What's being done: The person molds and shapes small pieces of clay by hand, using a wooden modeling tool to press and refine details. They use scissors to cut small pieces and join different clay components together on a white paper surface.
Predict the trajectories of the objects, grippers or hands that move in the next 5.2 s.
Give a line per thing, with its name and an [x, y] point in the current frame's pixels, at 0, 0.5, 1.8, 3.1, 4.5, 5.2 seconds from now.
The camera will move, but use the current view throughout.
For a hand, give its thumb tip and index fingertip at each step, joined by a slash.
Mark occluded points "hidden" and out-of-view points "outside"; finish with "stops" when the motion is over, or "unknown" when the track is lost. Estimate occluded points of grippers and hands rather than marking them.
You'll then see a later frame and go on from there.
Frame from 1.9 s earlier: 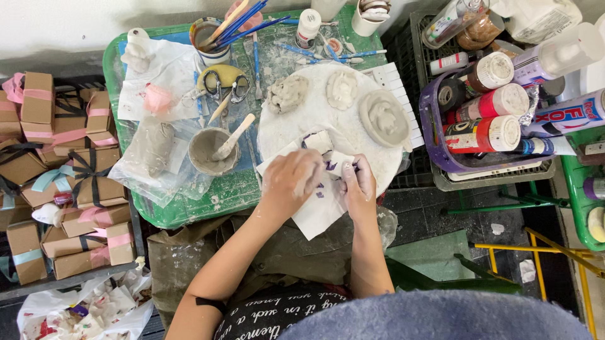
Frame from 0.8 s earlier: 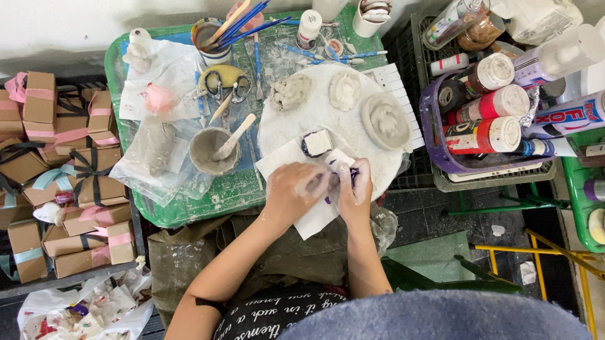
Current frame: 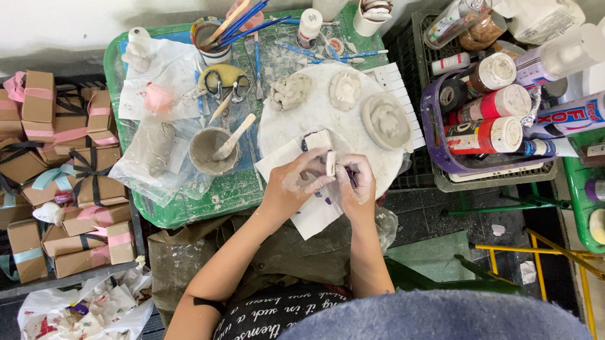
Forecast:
square white clay slab: [331, 163] [328, 167] [330, 173] [240, 198] [230, 193] [230, 193]
left hand: [329, 180]/[325, 148] [321, 178]/[330, 157] [321, 181]/[330, 162] [246, 208]/[237, 185] [257, 110]/[260, 89] [312, 45]/[315, 44]
right hand: [338, 167]/[340, 161] [327, 179]/[330, 171] [336, 171]/[338, 171] [344, 162]/[342, 154] [344, 169]/[342, 162] [347, 165]/[346, 159]

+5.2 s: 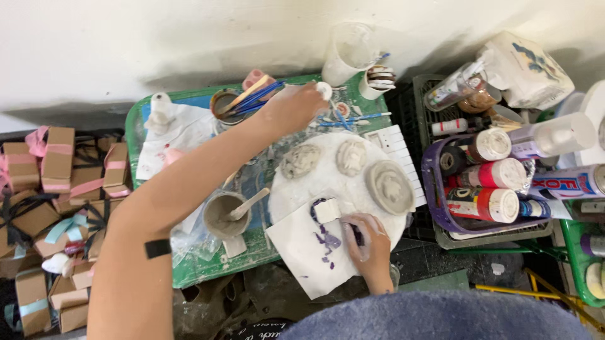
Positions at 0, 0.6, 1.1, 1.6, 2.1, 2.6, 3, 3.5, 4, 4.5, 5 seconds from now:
square white clay slab: [234, 246] [234, 246] [234, 246] [234, 246] [234, 246] [221, 258] [202, 233] [207, 214] [209, 212] [221, 207] [204, 218]
small purple mold piece: [357, 234] [363, 233] [356, 235] [347, 238] [338, 241] stops
small round pink and white mold: [340, 110] [350, 163] [361, 219] [344, 255] [339, 262] [333, 271] hidden hidden hidden hidden hidden
left hand: [315, 114]/[318, 113] [340, 109]/[342, 106] [365, 226]/[366, 214] [346, 251]/[353, 233] [214, 270]/[206, 264] [222, 270]/[210, 256] [197, 246]/[190, 234] [199, 231]/[192, 218] [199, 229]/[194, 218] [200, 231]/[199, 218] [199, 230]/[194, 214]
right hand: [346, 226]/[345, 220] [352, 226]/[352, 217] [383, 213]/[378, 206] [378, 230]/[377, 225] [318, 255]/[318, 243] [275, 272]/[270, 260] [216, 250]/[196, 227] [209, 223]/[206, 216] [207, 223]/[210, 216] [218, 225]/[204, 213] [210, 229]/[215, 217]

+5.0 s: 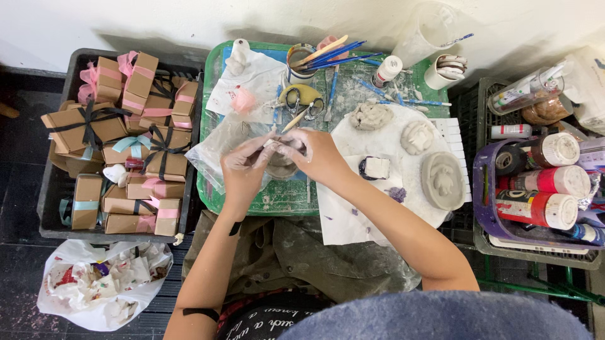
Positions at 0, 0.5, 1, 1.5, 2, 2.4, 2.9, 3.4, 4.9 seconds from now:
square white clay slab: [273, 144] [283, 143] [284, 144] [288, 142] [283, 147] [283, 143] [283, 143] [284, 141] [275, 144]
left hand: [273, 148]/[272, 131] [278, 162]/[278, 137] [275, 149]/[273, 141] [279, 154]/[277, 137] [279, 154]/[276, 145] [273, 152]/[272, 141] [279, 149]/[279, 139] [277, 155]/[274, 137] [272, 148]/[269, 140]
right hand: [281, 150]/[286, 143] [288, 151]/[286, 140] [286, 146]/[288, 135] [289, 151]/[288, 131] [287, 153]/[284, 145] [286, 146]/[281, 138] [286, 151]/[291, 138] [287, 146]/[285, 141] [283, 149]/[280, 139]

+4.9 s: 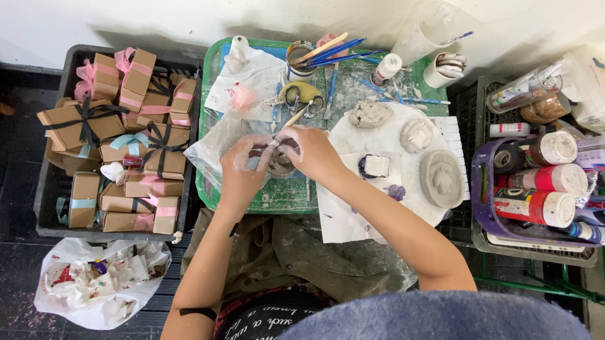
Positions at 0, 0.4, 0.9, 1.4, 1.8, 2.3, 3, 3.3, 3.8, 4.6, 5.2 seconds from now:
square white clay slab: [376, 165] [376, 165] [376, 165] [376, 165] [379, 167] [372, 173] [367, 185] [366, 185] [365, 182] [377, 183] hidden
round dark blue mold: hidden hidden hidden hidden hidden [366, 181] [359, 193] [358, 193] [360, 189] [359, 182] [365, 160]
square dark blue mold: [364, 167] [364, 167] [364, 167] [364, 167] [371, 171] [370, 179] [362, 191] [362, 191] [365, 187] [375, 179] [393, 175]
left hand: [271, 147]/[267, 139] [273, 148]/[270, 141] [275, 151]/[274, 145] [332, 172]/[336, 164] [365, 179]/[377, 159] [368, 193]/[372, 163] [355, 204]/[366, 181] [355, 204]/[364, 182] [352, 195]/[363, 175] [368, 186]/[367, 166] [373, 167]/[368, 147]
right hand: [282, 148]/[278, 138] [280, 146]/[281, 142] [285, 149]/[278, 136] [382, 182]/[381, 164] [387, 185]/[382, 162] [383, 188]/[383, 171] [372, 194]/[378, 189] [376, 195]/[378, 192] [376, 196]/[378, 183] [386, 187]/[386, 172] [403, 181]/[397, 167]

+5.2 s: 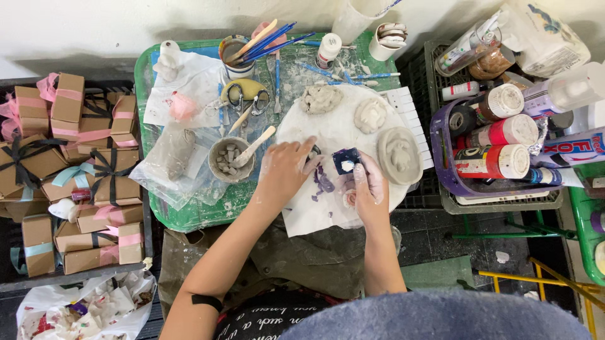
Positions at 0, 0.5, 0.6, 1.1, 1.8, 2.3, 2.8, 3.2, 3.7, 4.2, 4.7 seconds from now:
square dark blue mold: [346, 161] [335, 169] [336, 169] [336, 171] [332, 156] stops
left hand: [323, 157]/[315, 137] [326, 176]/[331, 161] [327, 173]/[331, 160] [325, 169]/[331, 160] [317, 168]/[320, 150] [322, 181]/[325, 162] [324, 182]/[324, 165] [321, 181]/[324, 170] [320, 186]/[324, 172] [317, 184]/[322, 169] [322, 187]/[324, 170]
right hand: [357, 164]/[350, 151] [344, 172]/[339, 163] [346, 170]/[340, 162] [345, 169]/[338, 163] [333, 176]/[333, 164] [335, 174]/[337, 167] [333, 182]/[336, 171] [340, 184]/[337, 175] [333, 182]/[331, 179] stops

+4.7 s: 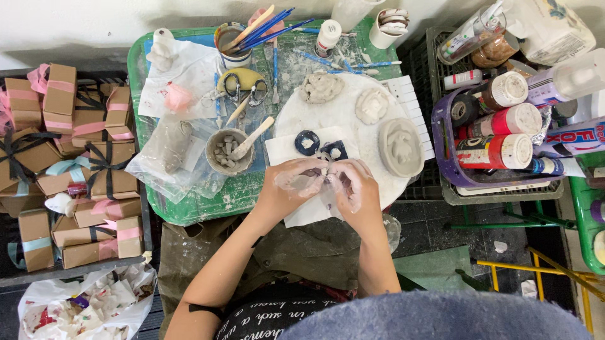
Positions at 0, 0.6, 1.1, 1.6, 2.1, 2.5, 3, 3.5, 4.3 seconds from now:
right hand: [331, 178]/[331, 171] [348, 172]/[340, 163] [329, 182]/[331, 170] [333, 183]/[331, 168] [336, 179]/[338, 167] [339, 175]/[335, 164] [336, 183]/[333, 171] [338, 174]/[338, 163] [331, 181]/[331, 171]

